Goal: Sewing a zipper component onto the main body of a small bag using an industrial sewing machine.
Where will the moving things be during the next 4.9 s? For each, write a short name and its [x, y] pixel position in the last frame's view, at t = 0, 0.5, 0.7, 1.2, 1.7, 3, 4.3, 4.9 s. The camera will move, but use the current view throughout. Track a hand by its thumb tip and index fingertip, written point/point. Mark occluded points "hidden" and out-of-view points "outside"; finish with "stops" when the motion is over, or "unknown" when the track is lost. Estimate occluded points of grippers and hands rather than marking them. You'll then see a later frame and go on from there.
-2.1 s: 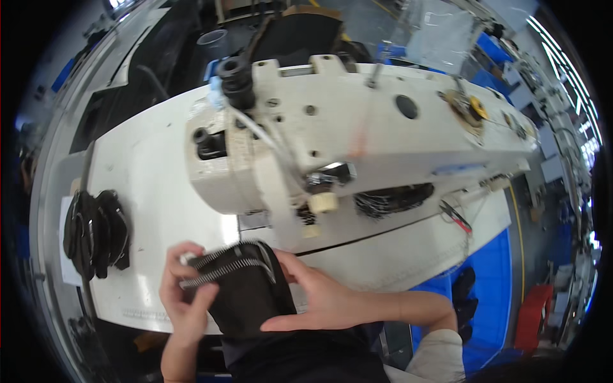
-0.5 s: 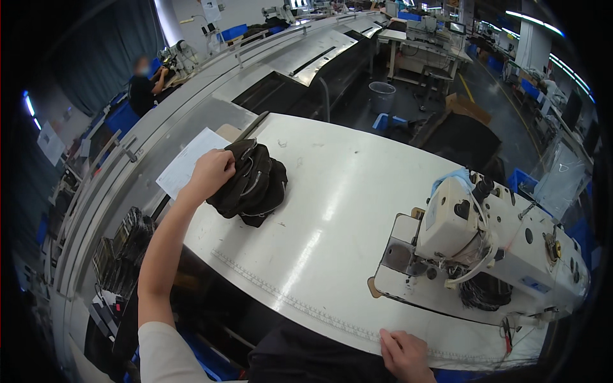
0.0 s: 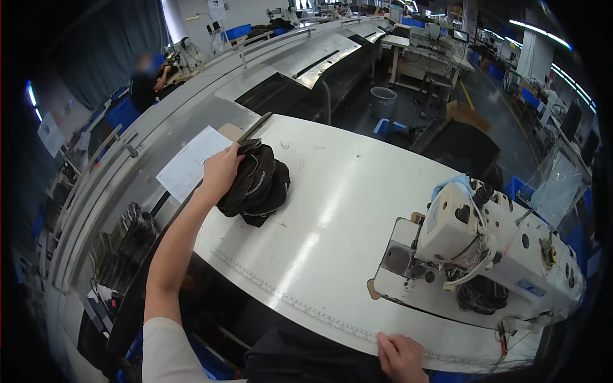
black zippered pouch piece: [236, 177] [333, 233] [377, 305] [365, 339] [359, 344] [355, 294] [349, 300] [355, 326]
left hand: [240, 157]/[235, 150] [326, 262]/[334, 242] [366, 335]/[376, 312] [356, 319]/[362, 319] [350, 323]/[344, 331] [349, 327]/[374, 314] [359, 334]/[371, 313] [365, 314]/[364, 306]
right hand: [379, 348]/[379, 336] [380, 314]/[371, 295] [393, 315]/[396, 299] [383, 343]/[381, 333] [378, 344]/[376, 337] [385, 290]/[381, 288] [487, 350]/[498, 340] [496, 359]/[500, 354]

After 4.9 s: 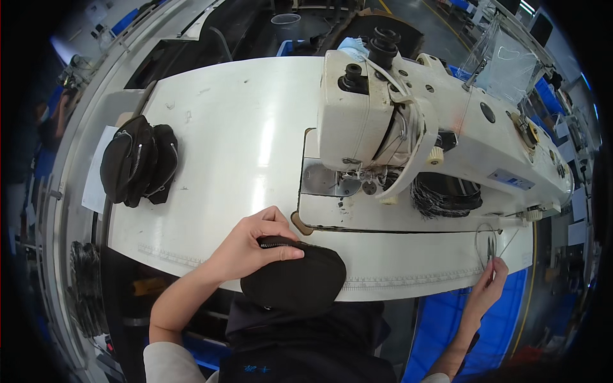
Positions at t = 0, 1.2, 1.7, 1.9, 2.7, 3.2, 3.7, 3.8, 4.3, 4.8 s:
black zippered pouch piece: [293, 276] [316, 307] [315, 307] [316, 307] [315, 309] [273, 293] [225, 226] [229, 223] [249, 211] [249, 211]
red-handled thread snips: [492, 257] [357, 297] [357, 295] [355, 297] [347, 298] [426, 262] [484, 261] stops
left hand: [299, 257]/[297, 247] [318, 308]/[331, 295] [317, 308]/[328, 298] [318, 309]/[327, 300] [317, 313]/[321, 307] [275, 285]/[276, 278] [245, 219]/[247, 213] [251, 216]/[252, 210] [258, 259]/[276, 230] [257, 246]/[275, 224]
right hand: [489, 265]/[492, 258] [341, 312]/[351, 297] [344, 307]/[349, 299] [340, 308]/[348, 298] [330, 309]/[338, 302] [409, 266]/[411, 242] [344, 275]/[343, 236] [293, 257]/[291, 213] [445, 212]/[445, 197] [448, 193]/[449, 184]

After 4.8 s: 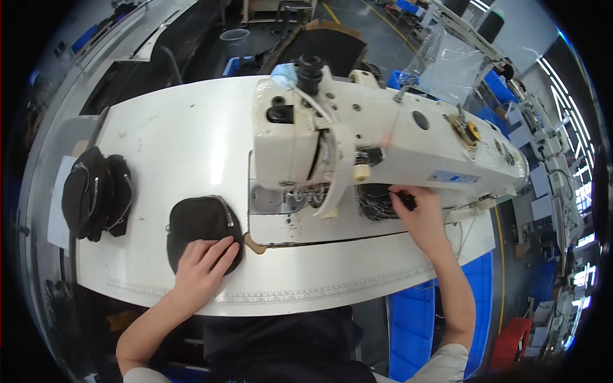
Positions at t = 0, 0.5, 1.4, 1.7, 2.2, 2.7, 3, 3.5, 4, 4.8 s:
black zippered pouch piece: [205, 237] [204, 243] [228, 227] [226, 228] [226, 229] [227, 230] [227, 229] [229, 227] [230, 218] [226, 216]
plaid fabric panel: [388, 200] [309, 257] [269, 235] [267, 238] [267, 242] [267, 242] [267, 243] [270, 239] hidden hidden
left hand: [217, 269]/[231, 246] [226, 275]/[238, 240] [245, 253]/[257, 229] [241, 260]/[257, 230] [239, 264]/[258, 230] [243, 264]/[259, 231] [244, 262]/[259, 229] [246, 258]/[261, 228] [259, 239]/[266, 229] [264, 238]/[266, 222]
right hand: [396, 197]/[395, 188] [314, 306]/[309, 296] [271, 293]/[271, 254] [270, 288]/[274, 257] [270, 290]/[273, 260] [270, 289]/[273, 260] [270, 290]/[273, 262] [273, 286]/[277, 257] [278, 268]/[282, 232] [285, 261]/[286, 228]

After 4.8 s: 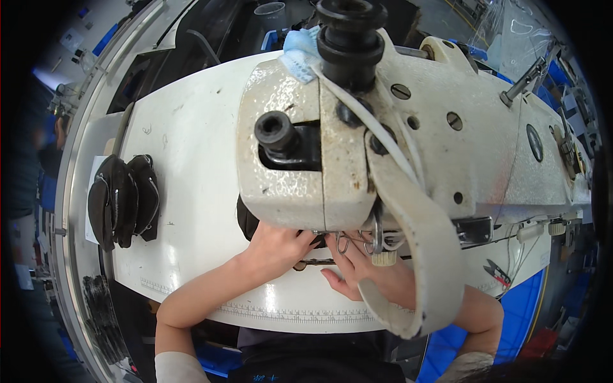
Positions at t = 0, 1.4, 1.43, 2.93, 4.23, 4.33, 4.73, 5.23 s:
black zippered pouch piece: [261, 222] [281, 235] [282, 236] hidden hidden hidden [258, 226] [267, 223]
left hand: [306, 244]/[309, 228] [307, 253]/[308, 251] [303, 253]/[304, 250] [286, 258]/[304, 246] [287, 245]/[298, 233] [289, 244]/[298, 232] [309, 244]/[317, 228] [318, 247]/[321, 232]
right hand: [327, 275]/[331, 239] [354, 244]/[343, 242] [347, 248]/[334, 242] [338, 269]/[331, 262] [339, 247]/[334, 227] [343, 244]/[339, 226] [353, 247]/[349, 232] [360, 247]/[349, 233]

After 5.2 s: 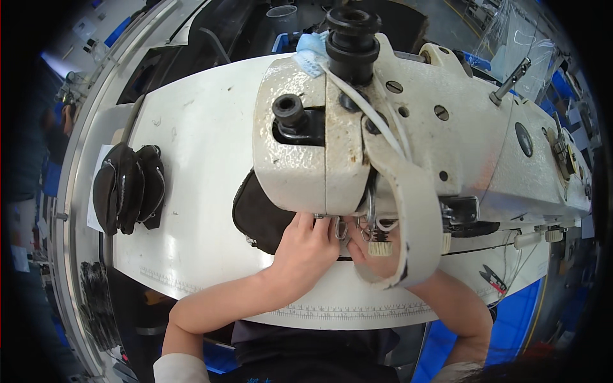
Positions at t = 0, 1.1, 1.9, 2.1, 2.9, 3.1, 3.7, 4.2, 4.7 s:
black zippered pouch piece: [271, 216] [247, 221] [249, 231] [256, 233] [253, 230] [254, 225] [251, 219] hidden hidden
left hand: [319, 244]/[323, 228] [301, 234]/[310, 214] [304, 255]/[315, 235] [302, 258]/[317, 244] [301, 244]/[312, 233] [302, 241]/[305, 232] [294, 243]/[297, 235] [294, 251]/[307, 244] [294, 251]/[314, 240]
right hand: [360, 245]/[350, 230] [337, 253]/[330, 238] [335, 273]/[333, 261] [332, 282]/[329, 272] [340, 264]/[331, 244] [347, 265]/[343, 250] [341, 251]/[329, 234] [331, 273]/[321, 259] [339, 273]/[330, 254]

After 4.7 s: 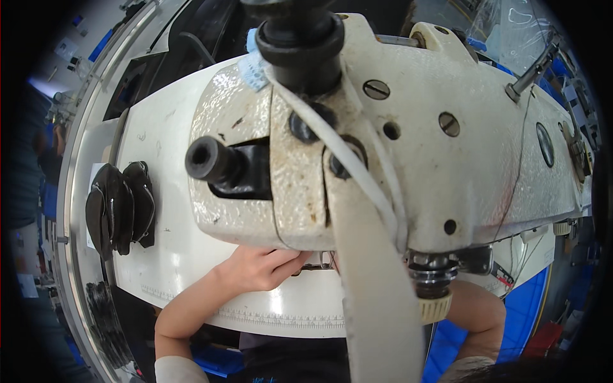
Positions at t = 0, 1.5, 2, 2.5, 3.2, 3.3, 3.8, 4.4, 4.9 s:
black zippered pouch piece: hidden [238, 241] [266, 245] [280, 241] [256, 248] [252, 251] [254, 255] [282, 243] [297, 244]
left hand: [288, 262]/[307, 250] [289, 254]/[302, 238] [319, 254]/[322, 240] [304, 271]/[314, 244] [285, 273]/[302, 254] [287, 276]/[303, 261] [294, 277]/[304, 259] [287, 248]/[285, 228] [275, 228]/[293, 214]
right hand: [337, 278]/[326, 260] [352, 246]/[348, 238] [355, 245]/[345, 229] [353, 263]/[347, 253] [330, 296]/[326, 282] [333, 299]/[328, 286] [335, 299]/[331, 284] [345, 267]/[335, 257] [326, 262]/[319, 241]

